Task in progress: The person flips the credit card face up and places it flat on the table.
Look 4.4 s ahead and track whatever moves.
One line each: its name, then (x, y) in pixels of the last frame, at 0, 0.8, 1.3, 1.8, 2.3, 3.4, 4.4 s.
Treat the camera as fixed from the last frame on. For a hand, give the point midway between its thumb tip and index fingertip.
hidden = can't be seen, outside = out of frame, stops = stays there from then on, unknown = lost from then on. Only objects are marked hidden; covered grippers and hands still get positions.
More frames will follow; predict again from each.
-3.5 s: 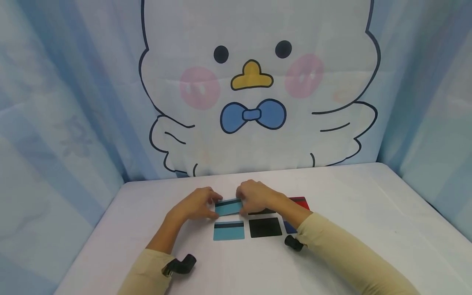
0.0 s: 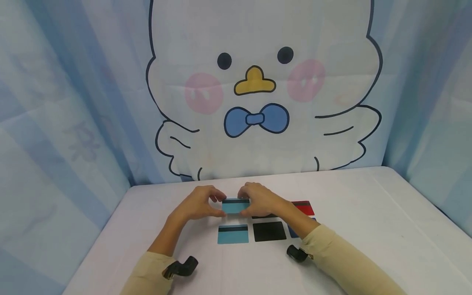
light blue VIP card: (236, 206) (238, 206) (237, 205) (237, 202) (236, 200) (236, 197) (231, 194)
left hand: (229, 206) (231, 206) (231, 203) (230, 200) stops
right hand: (240, 205) (235, 207) (234, 204) (233, 202) (233, 200) (234, 192) (235, 188)

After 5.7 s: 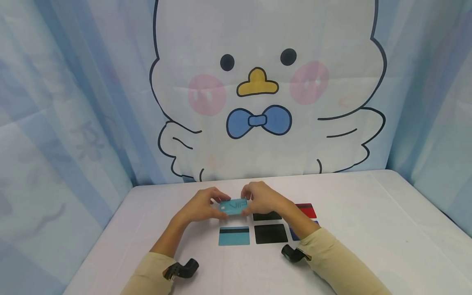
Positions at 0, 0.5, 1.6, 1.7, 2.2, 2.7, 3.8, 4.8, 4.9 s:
right hand: (242, 206) (245, 211) (245, 213) (245, 213) (245, 213) (244, 213) (243, 234) stops

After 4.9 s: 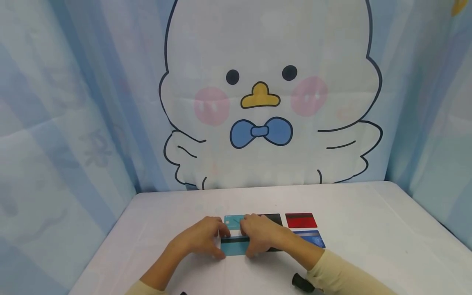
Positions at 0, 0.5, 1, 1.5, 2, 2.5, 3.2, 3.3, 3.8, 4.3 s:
light blue VIP card: (235, 245) (235, 245) (236, 241) (238, 238) (239, 236) (241, 236) (243, 236) stops
left hand: (229, 245) (229, 244) (230, 240) (230, 238) (229, 236) (231, 237) (234, 237) stops
right hand: (246, 243) (246, 243) (247, 242) (249, 238) (249, 236) (247, 236) (244, 235) stops

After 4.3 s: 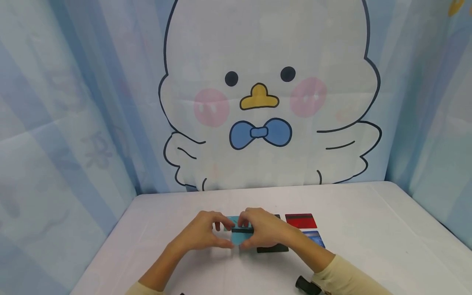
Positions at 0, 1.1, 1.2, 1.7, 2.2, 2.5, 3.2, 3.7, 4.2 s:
light blue VIP card: (244, 236) (246, 235) (246, 235) (242, 232) (238, 230) (237, 228) (236, 225) (235, 229) (236, 237)
left hand: (236, 235) (233, 229) (233, 228) (232, 225) (233, 225) (233, 227) (233, 227) (233, 232) (234, 237)
right hand: (241, 235) (242, 230) (242, 228) (242, 224) (243, 222) (243, 220) (244, 221) (245, 228) (246, 236)

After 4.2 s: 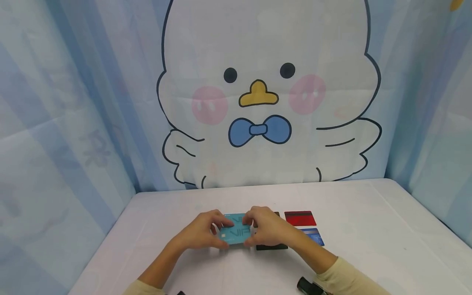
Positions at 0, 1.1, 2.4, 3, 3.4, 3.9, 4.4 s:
left hand: (233, 235) (233, 237) (233, 238) (237, 233) (245, 223) (258, 218) (260, 218)
right hand: (245, 234) (244, 236) (243, 238) (250, 234) (261, 223) (273, 217) (275, 219)

